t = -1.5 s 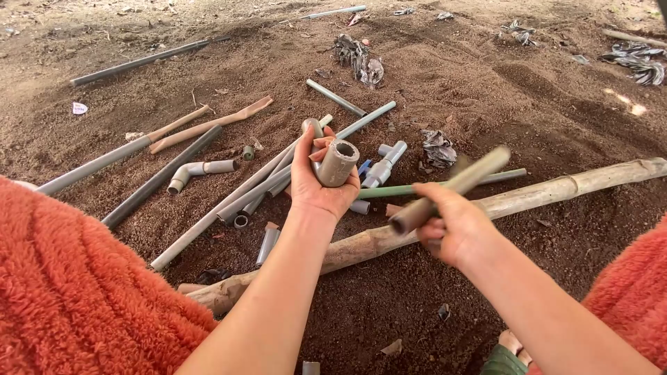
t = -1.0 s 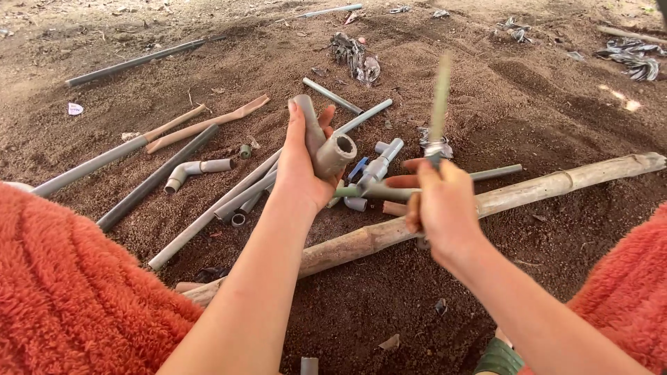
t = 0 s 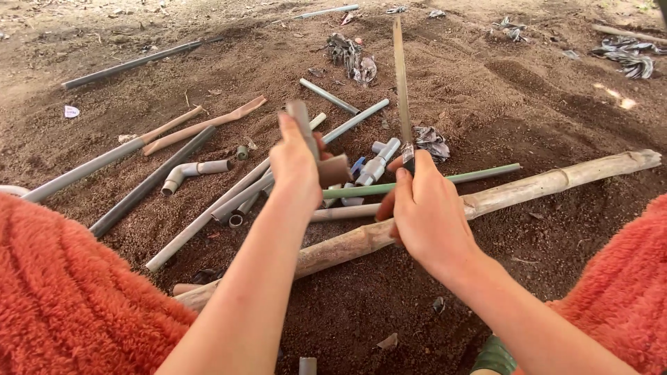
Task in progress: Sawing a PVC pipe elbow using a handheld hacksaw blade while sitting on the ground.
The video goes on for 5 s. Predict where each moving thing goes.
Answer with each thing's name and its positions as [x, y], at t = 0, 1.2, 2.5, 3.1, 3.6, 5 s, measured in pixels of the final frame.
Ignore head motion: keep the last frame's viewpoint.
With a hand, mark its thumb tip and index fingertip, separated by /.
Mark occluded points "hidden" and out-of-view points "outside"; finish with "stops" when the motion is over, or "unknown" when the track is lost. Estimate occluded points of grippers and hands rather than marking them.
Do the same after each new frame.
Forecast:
gray PVC elbow with pipe stub: [313, 151] [305, 138] [292, 135] [195, 135] [230, 134] [276, 171]
hacksaw blade with taped handle: [407, 148] [388, 193] [368, 174] [342, 217] [347, 234] [410, 193]
left hand: [280, 118]/[314, 134] [253, 120]/[299, 112] [258, 126]/[281, 119] [166, 122]/[189, 123] [214, 105]/[234, 114] [272, 159]/[284, 184]
right hand: [404, 178]/[388, 178] [378, 151]/[357, 126] [371, 167]/[343, 150] [365, 234]/[353, 219] [366, 244]/[368, 274] [391, 197]/[361, 167]

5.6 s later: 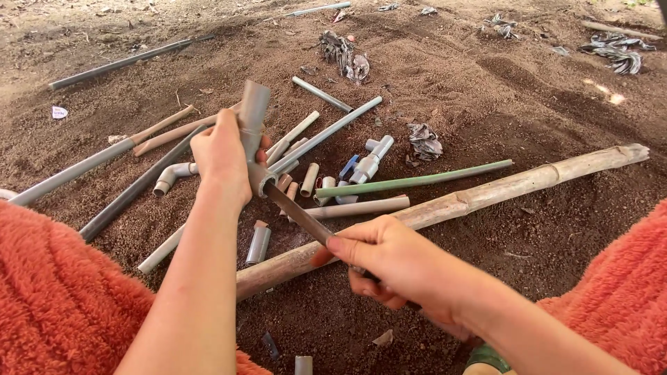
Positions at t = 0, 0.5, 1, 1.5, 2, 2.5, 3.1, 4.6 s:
gray PVC elbow with pipe stub: [251, 146] [227, 123] [237, 124] [248, 143] [275, 187] [255, 153] [226, 133] [228, 144]
hacksaw blade with taped handle: [336, 245] [362, 225] [347, 257] [354, 229] [406, 207] [342, 240] [370, 232] [364, 195]
left hand: [233, 113]/[246, 120] [200, 99]/[236, 101] [204, 105]/[229, 103] [223, 123]/[248, 128] [262, 174]/[276, 195] [232, 129]/[252, 137] [190, 117]/[218, 114] [199, 156]/[209, 142]
right hand: [331, 243]/[317, 271] [360, 224]/[362, 208] [325, 242]/[335, 280] [351, 232]/[362, 268] [387, 197]/[357, 185] [344, 246]/[331, 268] [370, 221]/[348, 208] [361, 201]/[355, 198]

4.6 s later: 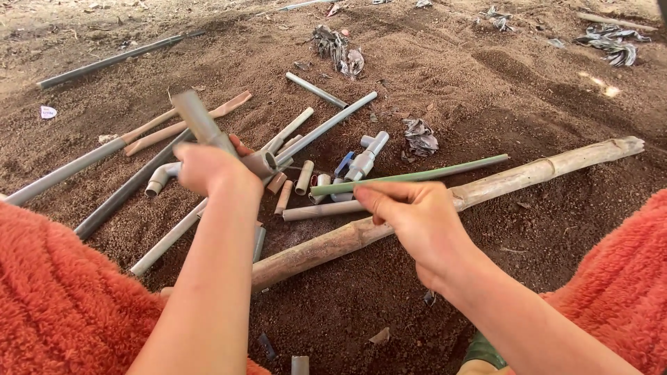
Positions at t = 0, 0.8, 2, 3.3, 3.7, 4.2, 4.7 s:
gray PVC elbow with pipe stub: [221, 142] [315, 135] [336, 130] [327, 122] [310, 94] [324, 82] [313, 103]
hacksaw blade with taped handle: [360, 193] [391, 206] [381, 207] [372, 173] [387, 167] [396, 163] [401, 159]
left hand: [192, 154]/[202, 140] [303, 121]/[324, 132] [337, 116]/[352, 137] [298, 111]/[330, 115] [274, 85]/[300, 71] [288, 70]/[313, 44] [264, 109]/[309, 101]
right hand: [356, 198]/[350, 195] [377, 162]/[353, 147] [358, 168]/[337, 128] [375, 139]/[346, 153] [392, 129]/[360, 120] [401, 128]/[379, 123] [405, 122]/[371, 125]

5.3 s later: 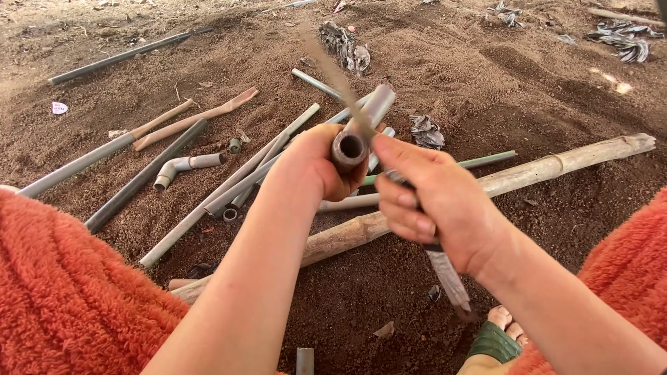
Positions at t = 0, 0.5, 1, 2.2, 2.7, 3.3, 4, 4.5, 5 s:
gray PVC elbow with pipe stub: [357, 132] [360, 141] [355, 138] [356, 85] [330, 107] [325, 111] [322, 106] [332, 102] [343, 111]
hacksaw blade with taped handle: [394, 175] [379, 189] [389, 183] [418, 164] [398, 161] [398, 161] [392, 153] [411, 140] [426, 146]
left hand: [350, 130]/[363, 146] [351, 140]/[359, 158] [334, 139]/[343, 154] [334, 59]/[346, 52] [285, 101]/[326, 94] [268, 94]/[314, 92] [335, 97]/[321, 93] [359, 91]/[351, 82] [375, 99]/[363, 96]
right hand: [385, 142]/[369, 160] [369, 163]/[340, 137] [377, 152]/[342, 133] [415, 134]/[401, 113] [402, 124]/[382, 139] [399, 131]/[364, 113] [384, 143]/[382, 100] [406, 129]/[390, 100] [424, 118]/[402, 121]

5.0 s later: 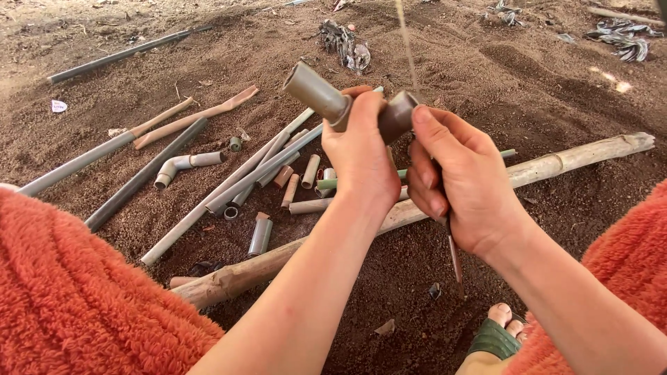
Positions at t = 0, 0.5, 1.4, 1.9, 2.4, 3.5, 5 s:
gray PVC elbow with pipe stub: [344, 108] [329, 104] [401, 72] [360, 73] [354, 80] [327, 60] [350, 69]
hacksaw blade with taped handle: [427, 144] [407, 147] [487, 104] [450, 113] [445, 109] [435, 115] [399, 124]
left hand: [376, 97]/[364, 93] [358, 84]/[344, 82] [448, 58]/[441, 59] [399, 65]/[391, 60] [394, 64]/[385, 58] [359, 37]/[347, 35] [295, 29]/[346, 36]
right hand: [426, 115]/[403, 118] [399, 115]/[375, 91] [483, 58]/[463, 88] [436, 77]/[412, 91] [432, 79]/[405, 73] [418, 91]/[394, 47] [387, 102]/[375, 40]

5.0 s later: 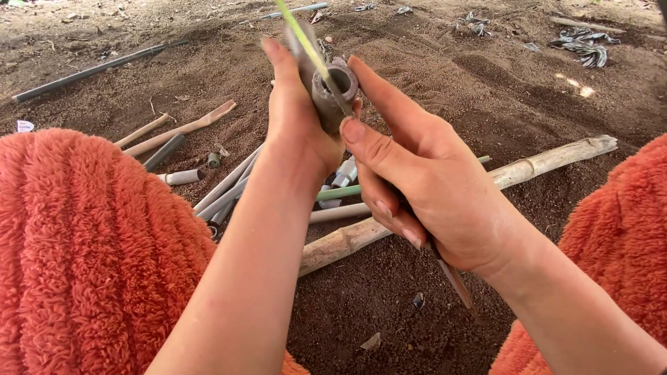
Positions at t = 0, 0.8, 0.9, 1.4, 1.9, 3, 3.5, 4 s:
gray PVC elbow with pipe stub: [323, 83] [319, 79] [319, 72] [300, 66] [297, 72] [319, 96] [334, 101] [356, 116]
hacksaw blade with taped handle: [370, 146] [388, 140] [391, 137] [405, 137] [407, 135] [415, 132] [433, 134] [421, 143]
left hand: [262, 44]/[319, 50] [283, 63]/[321, 73] [277, 61]/[317, 68] [240, 61]/[295, 55] [237, 75]/[293, 59] [292, 95]/[326, 93] [321, 83]/[330, 101] [349, 85]/[357, 104]
right hand: [354, 126]/[343, 58] [377, 102]/[334, 106] [379, 101]/[368, 125] [399, 90]/[360, 85] [406, 89]/[366, 100] [413, 81]/[377, 67] [429, 92]/[385, 102] [373, 139]/[370, 156]

